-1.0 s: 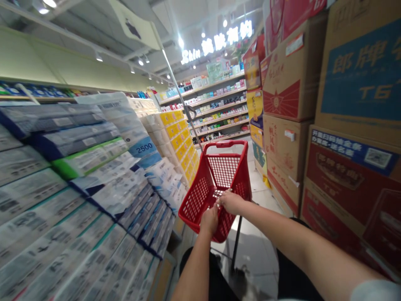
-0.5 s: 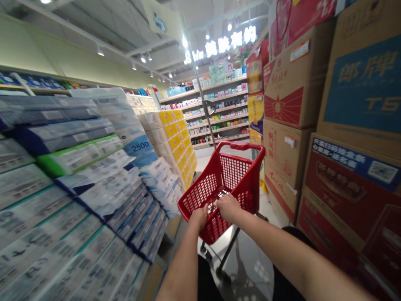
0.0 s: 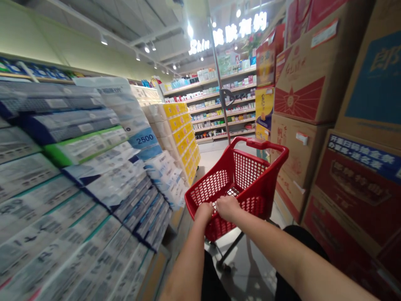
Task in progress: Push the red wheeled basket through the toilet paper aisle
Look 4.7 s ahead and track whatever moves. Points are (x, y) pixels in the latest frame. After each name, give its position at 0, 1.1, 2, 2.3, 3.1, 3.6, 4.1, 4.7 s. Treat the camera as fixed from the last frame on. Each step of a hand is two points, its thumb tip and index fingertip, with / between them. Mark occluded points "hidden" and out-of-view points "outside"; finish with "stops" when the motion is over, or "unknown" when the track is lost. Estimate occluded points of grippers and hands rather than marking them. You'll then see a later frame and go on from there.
small patterned cleaning cloth: (215, 206) hidden hidden hidden hidden hidden hidden (230, 201)
left hand: (211, 201)/(210, 208) (205, 198)/(206, 204) (205, 199)/(207, 204) (204, 200)/(206, 206) (205, 198)/(207, 204) (207, 199)/(208, 204) (208, 199)/(210, 205) (225, 205)/(226, 200)
right hand: (216, 204)/(219, 205) (219, 204)/(220, 205) (227, 198)/(229, 200) (216, 213)/(212, 209) (224, 203)/(224, 204) (220, 206)/(221, 206) (224, 204)/(224, 204) (231, 200)/(229, 190)

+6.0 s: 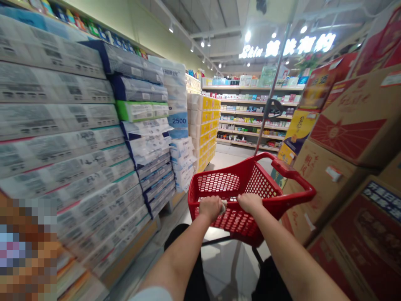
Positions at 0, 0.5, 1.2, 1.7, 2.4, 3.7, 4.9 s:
red wheeled shopping basket: (246, 199) (244, 198) (241, 195) (241, 195) (239, 197) stops
small patterned cleaning cloth: (222, 207) (228, 206) (226, 198) (226, 201) (227, 205) (239, 208) (219, 208)
left hand: (221, 199)/(219, 203) (226, 197)/(222, 202) (223, 193)/(221, 198) (222, 195)/(219, 198) (226, 198)/(223, 201) (237, 201)/(233, 204) (217, 200)/(214, 205)
right hand: (240, 195)/(242, 201) (257, 189)/(261, 194) (264, 186)/(263, 183) stops

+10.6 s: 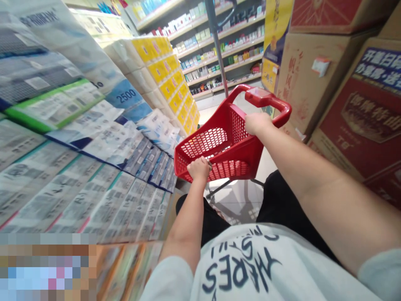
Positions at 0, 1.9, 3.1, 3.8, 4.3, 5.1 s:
red wheeled shopping basket: (228, 143) (228, 149) (231, 152) (232, 154) (232, 156) (228, 152)
small patterned cleaning cloth: (209, 165) (213, 168) (215, 171) (221, 169) (205, 174) (219, 166)
left hand: (203, 158)/(203, 164) (208, 162)/(208, 167) (209, 165)/(213, 170) (217, 160)/(218, 166) (200, 165)/(201, 171) (214, 156)/(214, 162)

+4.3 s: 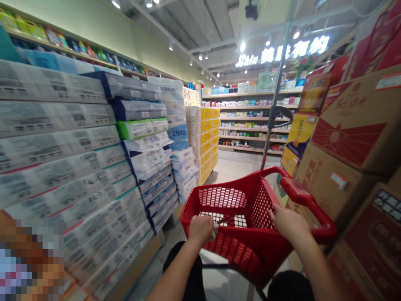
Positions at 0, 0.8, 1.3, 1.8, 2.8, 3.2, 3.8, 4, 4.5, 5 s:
red wheeled shopping basket: (248, 224) (245, 218) (246, 213) (248, 212) (245, 208) (244, 209) (246, 209) stops
small patterned cleaning cloth: (214, 231) (230, 230) (232, 221) (232, 219) (228, 217) (233, 218) (233, 217) (233, 219) (228, 218) (225, 217)
left hand: (213, 218)/(210, 225) (230, 215)/(226, 221) (233, 210)/(229, 215) (229, 206)/(226, 213) (228, 206)/(224, 212) (232, 207)/(229, 213) (231, 207)/(226, 212) (232, 207)/(230, 211) (221, 209)/(219, 212) (212, 203)/(209, 206)
right hand: (272, 211)/(273, 210) (276, 206)/(273, 204) (277, 205)/(273, 200) (276, 200)/(274, 197) (274, 197)/(272, 195) (274, 197)/(272, 194) (273, 198)/(271, 195) (274, 196)/(272, 194) (232, 202)/(231, 196) (225, 215)/(226, 214)

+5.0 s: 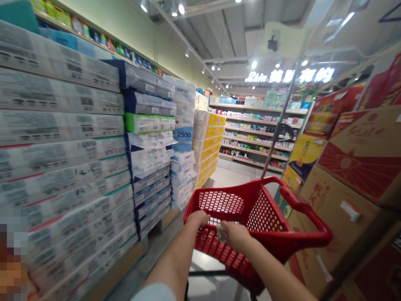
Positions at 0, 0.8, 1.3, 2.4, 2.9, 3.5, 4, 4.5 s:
red wheeled shopping basket: (247, 231) (250, 230) (252, 224) stops
small patterned cleaning cloth: (222, 234) (246, 236) (251, 233) (251, 239) (245, 224) (232, 224) (235, 226) (234, 227)
left hand: (209, 216)/(204, 219) (213, 216)/(209, 219) (217, 214)/(213, 218) stops
right hand: (224, 232)/(224, 231) (239, 223)/(242, 229) (247, 219)/(249, 226) (244, 220)/(245, 223) (245, 225)/(241, 220) (241, 236)/(231, 224) (242, 238)/(232, 225) (242, 241)/(230, 229)

